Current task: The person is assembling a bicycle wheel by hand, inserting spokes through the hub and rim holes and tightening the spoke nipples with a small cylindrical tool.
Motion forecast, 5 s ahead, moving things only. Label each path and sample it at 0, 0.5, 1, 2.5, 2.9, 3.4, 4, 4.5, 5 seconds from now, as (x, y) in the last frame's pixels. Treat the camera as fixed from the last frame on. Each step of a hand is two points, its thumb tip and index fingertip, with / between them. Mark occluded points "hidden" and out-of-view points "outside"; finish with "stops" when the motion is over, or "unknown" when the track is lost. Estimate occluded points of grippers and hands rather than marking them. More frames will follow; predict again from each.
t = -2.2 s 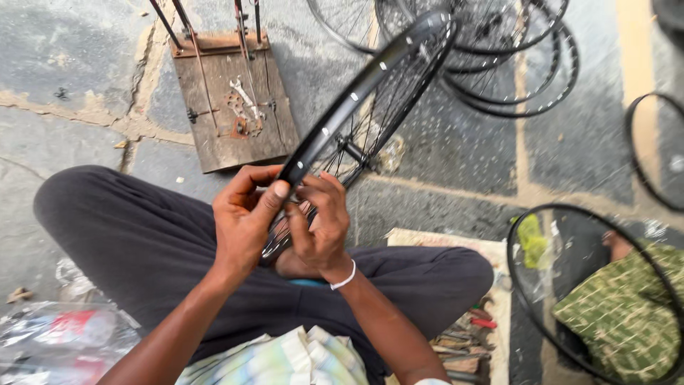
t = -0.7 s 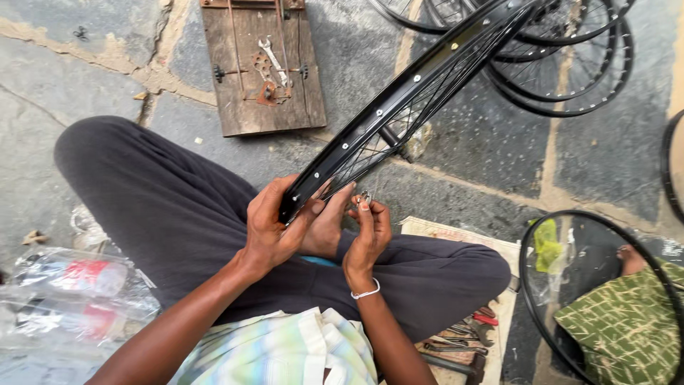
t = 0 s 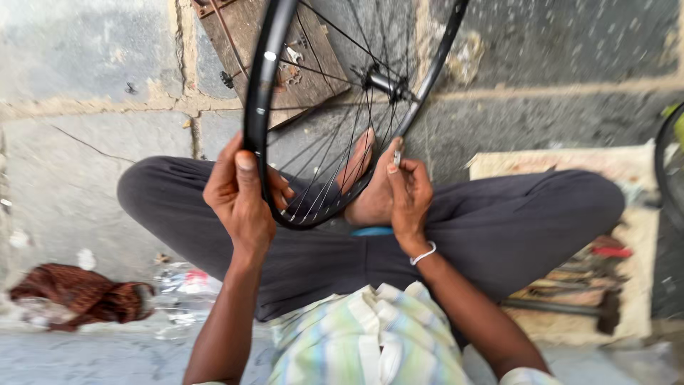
black spoked bicycle wheel: (366, 81) (385, 90) (381, 90) (388, 88) (394, 91) (385, 94) (376, 87) stops
small round metal spoke key: (398, 156) (311, 150) (265, 150) (275, 145) (283, 149) (317, 126) (298, 166) (296, 158) (293, 153)
left hand: (243, 157)/(249, 125) (241, 146)/(266, 128) (233, 146)/(247, 145) (246, 140)/(263, 135) (260, 142)/(275, 131) (270, 171)/(269, 146) (266, 158)/(262, 157) (261, 152)/(274, 146) (258, 148)/(271, 149)
right hand: (393, 168)/(396, 166) (306, 165)/(322, 137) (276, 153)/(264, 126) (267, 148)/(281, 130) (280, 146)/(289, 127) (319, 147)/(323, 130) (301, 174)/(291, 156) (288, 176)/(283, 145) (287, 162)/(278, 139)

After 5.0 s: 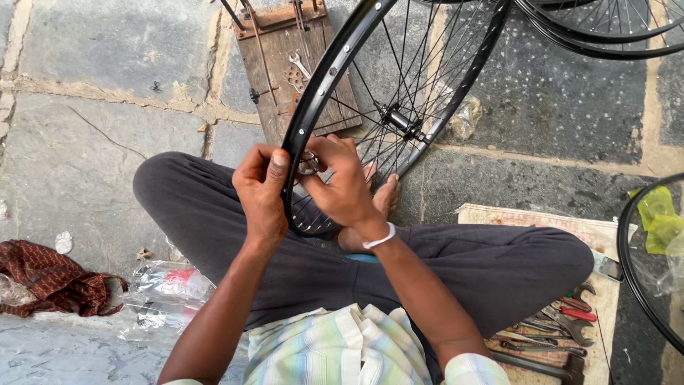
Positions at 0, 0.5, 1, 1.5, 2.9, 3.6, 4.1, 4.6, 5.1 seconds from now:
black spoked bicycle wheel: (393, 113) (396, 113) (402, 115) (395, 117) (398, 113) (403, 116) (400, 116) (403, 115) (398, 99)
small round metal spoke key: (309, 164) (310, 168) (315, 161) (307, 157) (313, 153) (317, 156) (313, 155) (317, 153) (319, 154)
left hand: (281, 154)/(290, 158) (283, 153)/(297, 155) (294, 157)/(305, 150) (284, 147)/(293, 143) (296, 152)/(309, 146) (297, 151)/(312, 144) (291, 145)/(301, 140) (292, 147)/(308, 146) (300, 138)/(300, 144)
right hand: (302, 171)/(299, 150) (306, 172)/(314, 163) (311, 169)/(321, 159) (305, 167)/(318, 153) (311, 167)/(320, 156) (313, 166)/(322, 152) (311, 168)/(322, 153) (312, 178)/(325, 149) (308, 163)/(320, 146)

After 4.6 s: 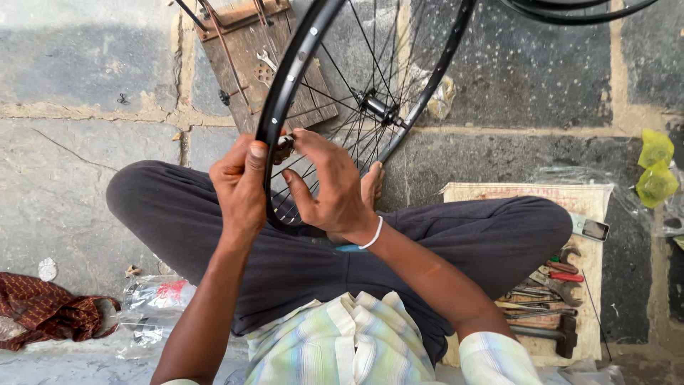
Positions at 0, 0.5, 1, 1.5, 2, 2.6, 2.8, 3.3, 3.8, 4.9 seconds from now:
black spoked bicycle wheel: (368, 101) (361, 84) (367, 99) (371, 107) (367, 100) (373, 103) (373, 104) (370, 102) (386, 109) (379, 103)
small round metal spoke key: (284, 147) (285, 147) (289, 141) (285, 124) (292, 123) (295, 127) (291, 127) (299, 128) (302, 132) (319, 145)
left hand: (257, 142)/(275, 141) (264, 132)/(266, 139) (267, 125)/(275, 127) (261, 118)/(269, 130) (263, 118)/(278, 129) (268, 122)/(280, 123) (268, 118)/(273, 130) (273, 124)/(280, 127) (280, 123)/(288, 127) (270, 139)/(273, 121)
right hand: (282, 172)/(291, 142) (275, 156)/(285, 138) (304, 146)/(301, 130) (287, 139)/(285, 114) (292, 146)/(299, 114) (291, 142)/(301, 109) (283, 142)/(284, 119) (296, 151)/(306, 122) (302, 156)/(308, 138) (317, 152)/(331, 133)

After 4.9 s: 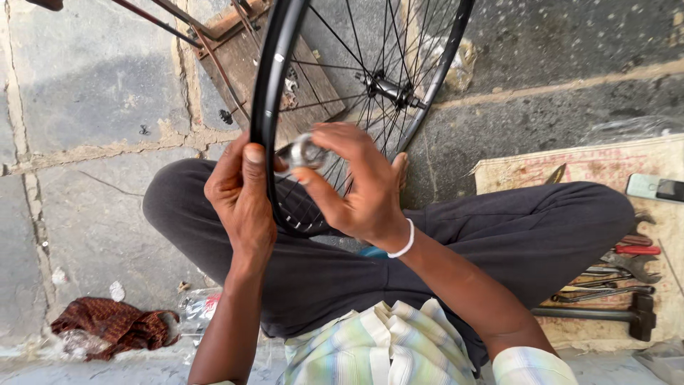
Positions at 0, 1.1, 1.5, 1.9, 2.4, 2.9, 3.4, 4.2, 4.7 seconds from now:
black spoked bicycle wheel: (372, 88) (384, 88) (384, 88) (382, 86) (383, 94) (380, 90) (383, 89) (381, 87) (387, 89)
small round metal spoke key: (306, 153) (287, 141) (287, 137) (287, 137) (288, 149) (287, 140) (295, 144) (288, 135) (294, 136)
left hand: (255, 154)/(260, 131) (254, 141)/(266, 132) (253, 144)/(273, 130) (261, 137)/(272, 128) (259, 140)/(262, 133) (265, 144)/(280, 133) (259, 131)/(273, 131) (258, 134)/(274, 129) (265, 134)/(280, 129)
right hand: (304, 161)/(317, 137) (291, 167)/(295, 133) (283, 158)/(293, 148) (280, 152)/(290, 137) (283, 154)/(295, 139) (283, 159)/(297, 148) (289, 150)/(301, 134) (289, 157)/(302, 150) (293, 152)/(305, 145)

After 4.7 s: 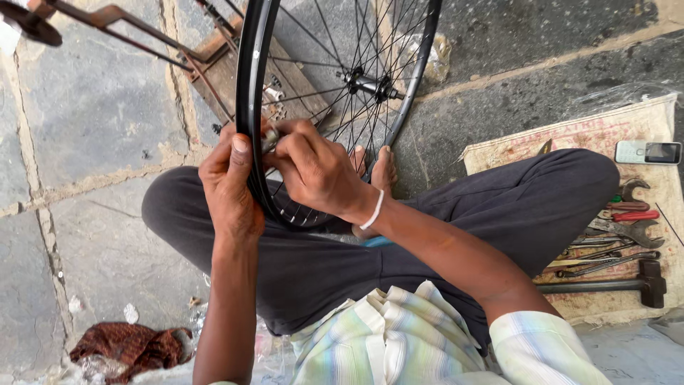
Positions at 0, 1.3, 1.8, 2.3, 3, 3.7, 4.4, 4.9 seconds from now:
black spoked bicycle wheel: (351, 86) (327, 86) (309, 86) (314, 83) (333, 90) (338, 87) (344, 83) (351, 86)
small round metal spoke key: (269, 139) (293, 148) (253, 164) (263, 161) (275, 168) (266, 164) (268, 165) (288, 148)
left hand: (240, 140)/(255, 134) (245, 166)/(249, 157) (231, 168)/(246, 163) (234, 171)/(246, 165) (247, 169)/(255, 163) (239, 171)/(253, 174) (245, 168)/(255, 169) (262, 184)/(267, 160)
right hand: (271, 155)/(280, 146) (291, 156)/(296, 135) (259, 187)/(243, 156) (262, 170)/(257, 148) (280, 165)/(273, 155) (267, 187)/(269, 151) (268, 180)/(260, 157) (289, 158)/(288, 148)

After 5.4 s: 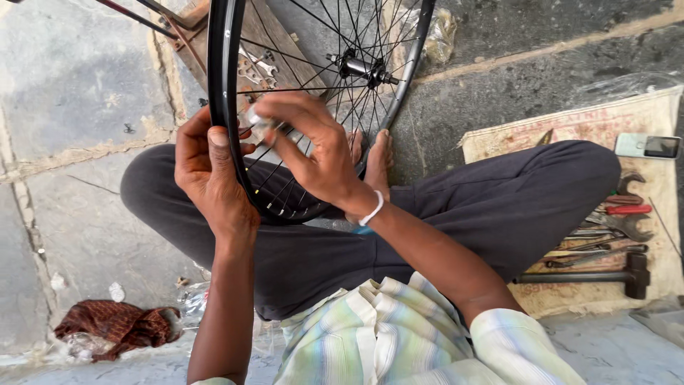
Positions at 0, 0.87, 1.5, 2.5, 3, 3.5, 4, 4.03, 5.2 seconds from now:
black spoked bicycle wheel: (342, 71) (327, 78) (331, 75) (332, 72) (331, 71) (336, 70) (330, 66) stops
small round metal spoke key: (260, 121) (257, 127) (256, 130) (278, 126) (251, 135) (264, 134) (254, 128) (261, 125) (263, 118)
left hand: (217, 129)/(220, 112) (225, 129)/(244, 118) (226, 129)/(227, 129) (228, 135)/(235, 120) (223, 137)/(238, 138) (231, 132)/(244, 121) (230, 125)/(248, 118) (231, 129)/(249, 121) (236, 127)/(253, 117)
right hand: (262, 132)/(257, 93) (262, 140)/(255, 118) (255, 125)/(247, 106) (280, 136)/(273, 102) (261, 145)/(258, 128) (263, 133)/(261, 117) (258, 142)/(269, 137) (260, 141)/(270, 134) (267, 145)/(269, 118)

